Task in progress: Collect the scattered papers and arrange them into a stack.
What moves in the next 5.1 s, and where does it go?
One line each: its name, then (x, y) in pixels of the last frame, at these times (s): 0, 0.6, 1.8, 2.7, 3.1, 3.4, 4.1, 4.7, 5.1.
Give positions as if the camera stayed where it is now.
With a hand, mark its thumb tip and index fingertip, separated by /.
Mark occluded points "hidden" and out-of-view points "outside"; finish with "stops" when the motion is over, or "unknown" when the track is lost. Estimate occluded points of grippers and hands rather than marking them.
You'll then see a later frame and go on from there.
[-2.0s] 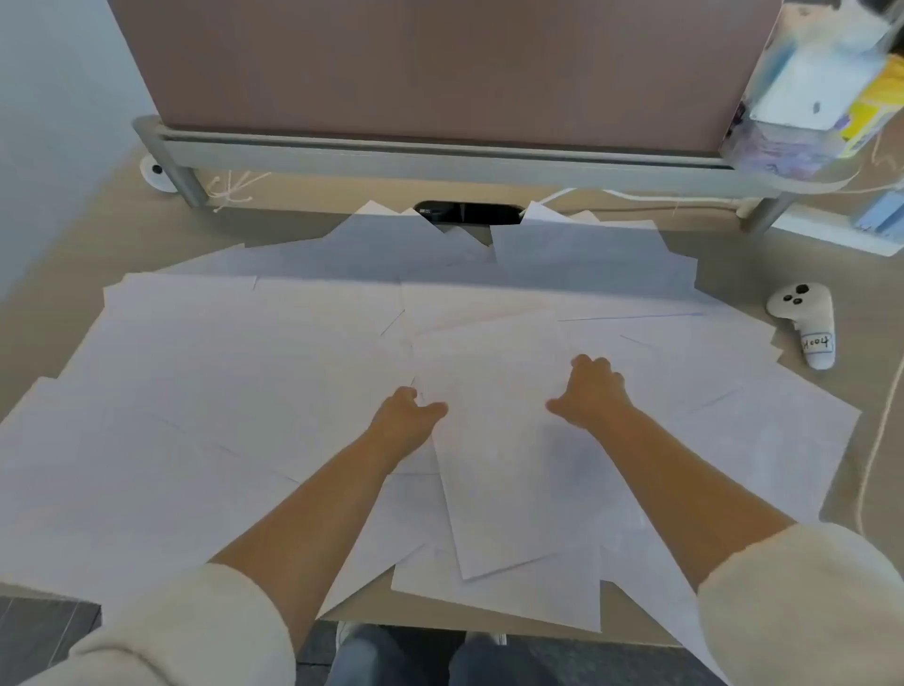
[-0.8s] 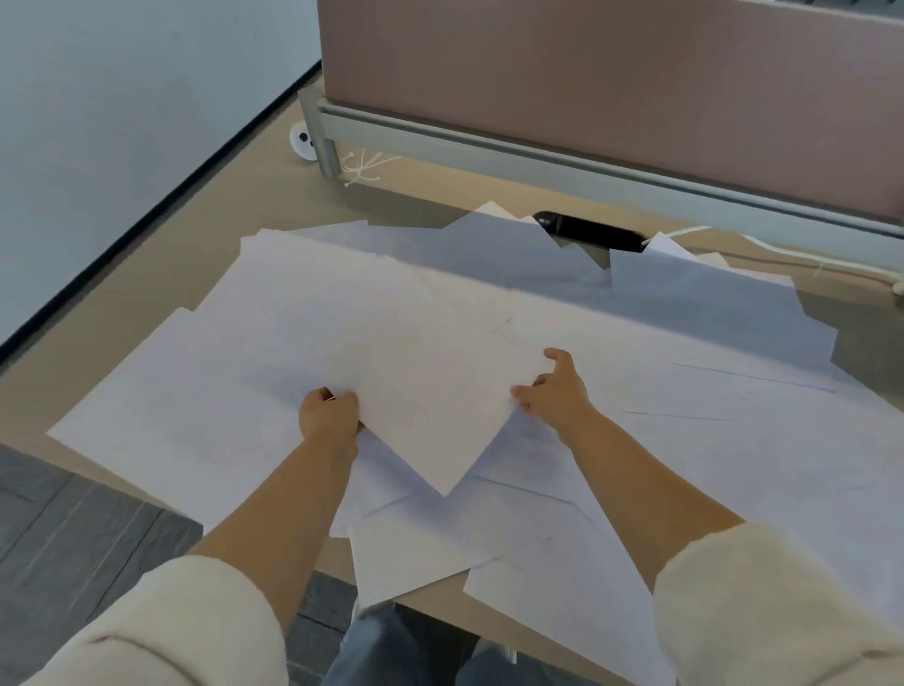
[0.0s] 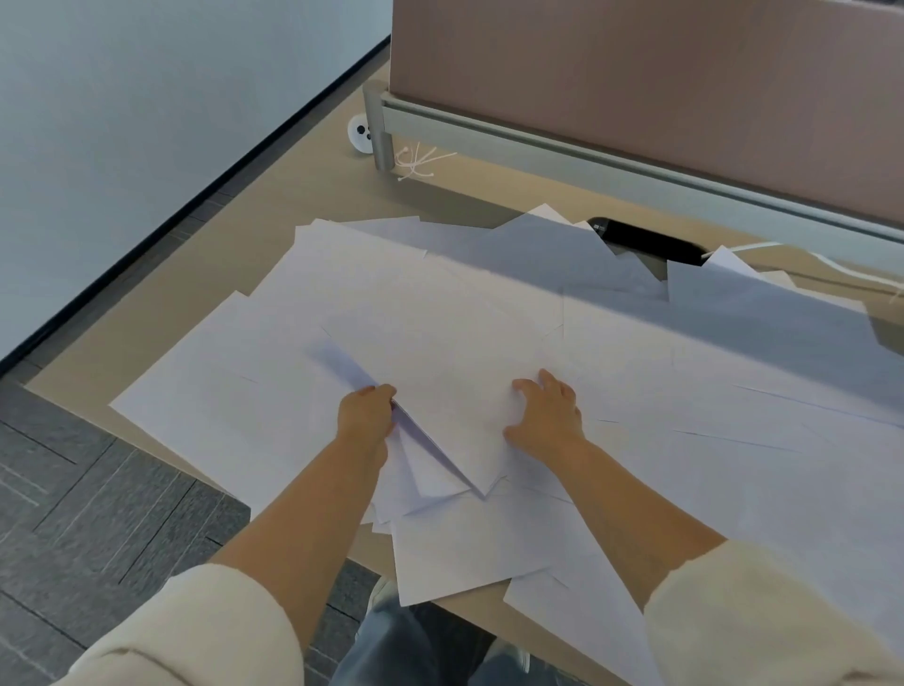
stack of white paper sheets: (452, 371) (449, 390) (438, 401) (405, 353) (459, 385) (525, 350) (796, 354) (801, 341) (816, 340)
left hand: (391, 393)/(392, 399) (377, 385)/(382, 401) (375, 396)/(362, 395) (362, 311)/(389, 310) (393, 381)/(387, 371) (454, 327)/(457, 316) (647, 318)/(638, 329) (699, 318)/(699, 331) (707, 316)/(716, 329)
right hand: (510, 426)/(516, 379) (490, 391)/(516, 356) (478, 398)/(502, 355) (453, 339)/(440, 358) (523, 395)/(521, 382) (580, 382)/(583, 368) (776, 405)/(776, 403) (767, 391)/(755, 388) (749, 395)/(735, 383)

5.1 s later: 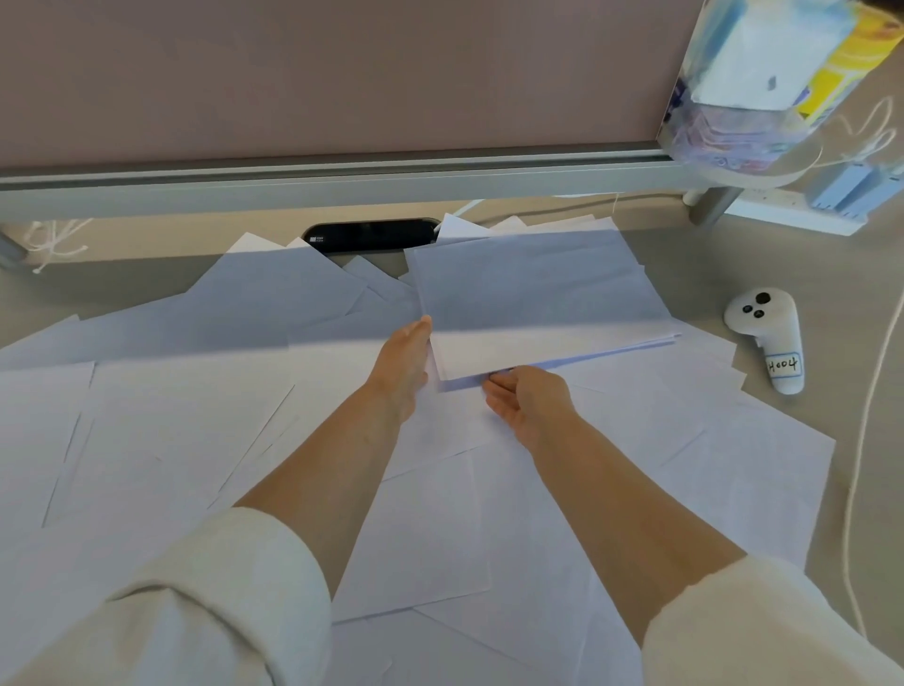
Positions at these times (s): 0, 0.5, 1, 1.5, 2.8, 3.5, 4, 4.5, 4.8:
stack of white paper sheets: (534, 301) (538, 295) (466, 330) (416, 374) (427, 373) (408, 402) (381, 458) (376, 467) (382, 470)
left hand: (429, 318)/(444, 326) (446, 332)/(449, 341) (349, 386)/(345, 383) (313, 450)/(293, 423) (337, 428)/(340, 437) (231, 411)/(263, 414) (265, 473)/(272, 472) (284, 477)/(271, 489) (292, 475)/(280, 492)
right hand: (502, 382)/(487, 373) (503, 375)/(485, 373) (537, 357)/(556, 370) (498, 417)/(502, 410) (449, 456)/(447, 458) (455, 446)/(458, 414) (471, 458)/(472, 412) (460, 415)/(476, 408) (487, 458)/(471, 463)

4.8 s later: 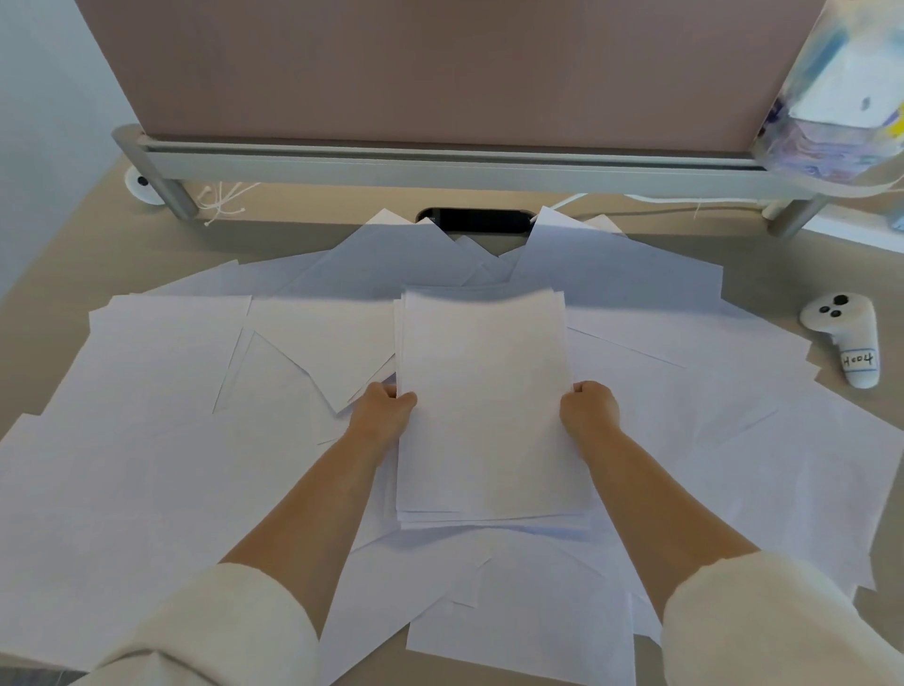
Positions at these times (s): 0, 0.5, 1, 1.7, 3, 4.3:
stack of white paper sheets: (487, 403) (501, 409) (504, 422) (492, 448) (497, 412) (486, 412)
single white paper sheet: (360, 304) (360, 304) (377, 303) (531, 277) (492, 385) hidden
left hand: (411, 398)/(406, 405) (431, 389)/(432, 392) (375, 370)/(369, 361) (503, 372)/(507, 349) (413, 401)/(388, 376) (385, 395)/(376, 375)
right hand: (576, 406)/(564, 407) (557, 378)/(552, 383) (564, 410)/(602, 363) (560, 381)/(544, 389) (566, 400)/(563, 393) (541, 393)/(546, 390)

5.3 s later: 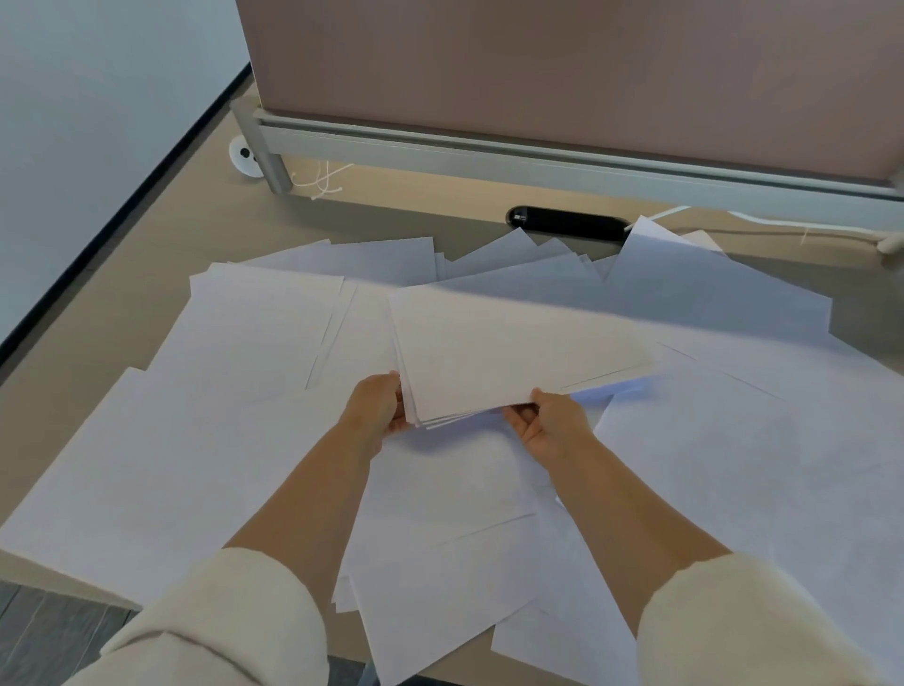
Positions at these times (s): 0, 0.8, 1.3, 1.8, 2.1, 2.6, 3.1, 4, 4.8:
stack of white paper sheets: (511, 344) (458, 355) (380, 438) (378, 458) (377, 457) (369, 443) (351, 407) (426, 498) (433, 506)
left hand: (394, 378)/(418, 386) (356, 399)/(351, 380) (257, 508)/(245, 485) (257, 513)/(235, 516) (253, 498)/(226, 495) (276, 512)/(279, 503) (353, 493)/(350, 464) (301, 495)/(302, 497) (334, 482)/(334, 484)
right hand: (527, 391)/(518, 381) (560, 378)/(575, 368) (505, 425)/(501, 414) (516, 446)/(505, 438) (514, 448)/(506, 429) (510, 402)/(514, 437) (458, 396)/(475, 420) (518, 441)/(504, 392) (486, 433)/(500, 434)

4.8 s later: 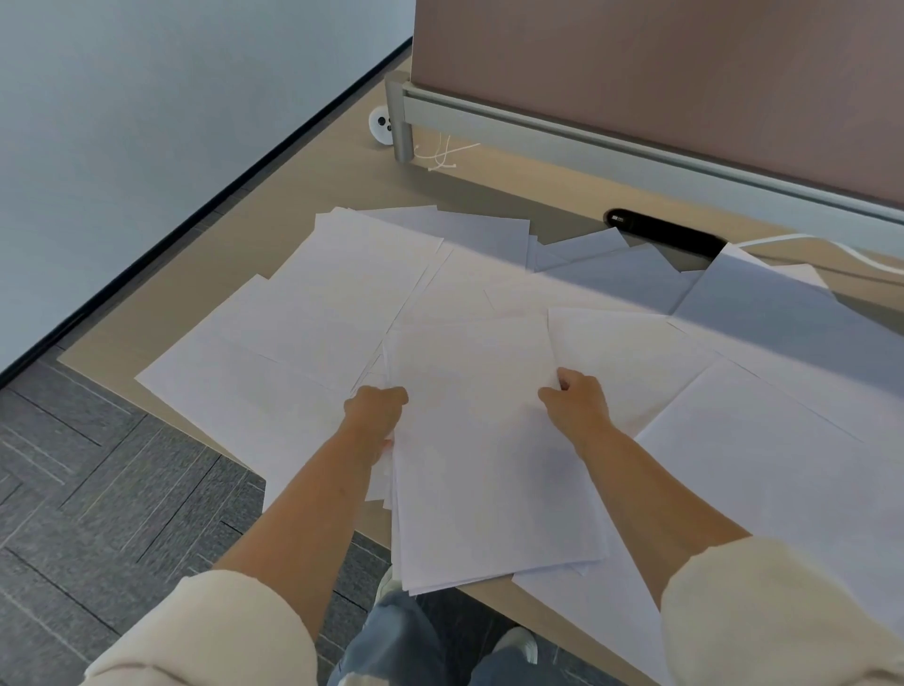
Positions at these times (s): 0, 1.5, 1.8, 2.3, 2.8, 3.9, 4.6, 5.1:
stack of white paper sheets: (484, 446) (398, 303) (349, 298) (351, 304) (342, 300) (344, 298) (284, 366) (276, 410)
left hand: (404, 400)/(402, 405) (346, 313)/(369, 333) (280, 282)/(276, 253) (254, 272)/(257, 296) (279, 304)/(262, 287) (276, 301)/(265, 288) (171, 365)/(169, 371) (177, 452)/(196, 452)
right hand: (546, 396)/(562, 396) (438, 226)/(437, 232) (395, 312)/(396, 308) (407, 311)/(411, 311) (399, 305)/(396, 300) (389, 303)/(408, 301) (340, 318)/(322, 313) (336, 344)/(332, 337)

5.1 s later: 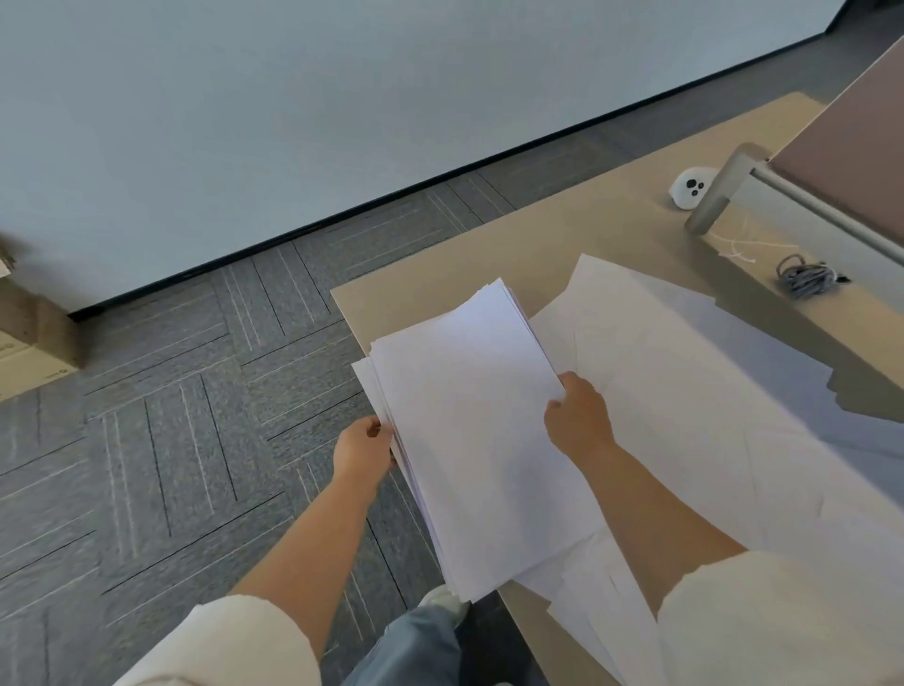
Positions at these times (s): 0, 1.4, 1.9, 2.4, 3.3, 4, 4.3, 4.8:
stack of white paper sheets: (477, 434) (469, 424) (471, 419) (468, 420) (472, 419) (467, 434) (485, 426) (636, 470)
left hand: (385, 424)/(396, 432) (369, 399)/(376, 404) (377, 390)/(383, 393) (362, 372)/(388, 384) (380, 379)/(379, 381) (405, 401)/(380, 416) (405, 388)/(404, 384) (553, 400)/(573, 419)
right hand: (562, 404)/(555, 391) (529, 376)/(541, 384) (533, 370)/(534, 374) (547, 362)/(548, 349) (555, 375)/(541, 375) (529, 400)/(549, 393) (552, 416)/(555, 394) (711, 490)/(708, 465)

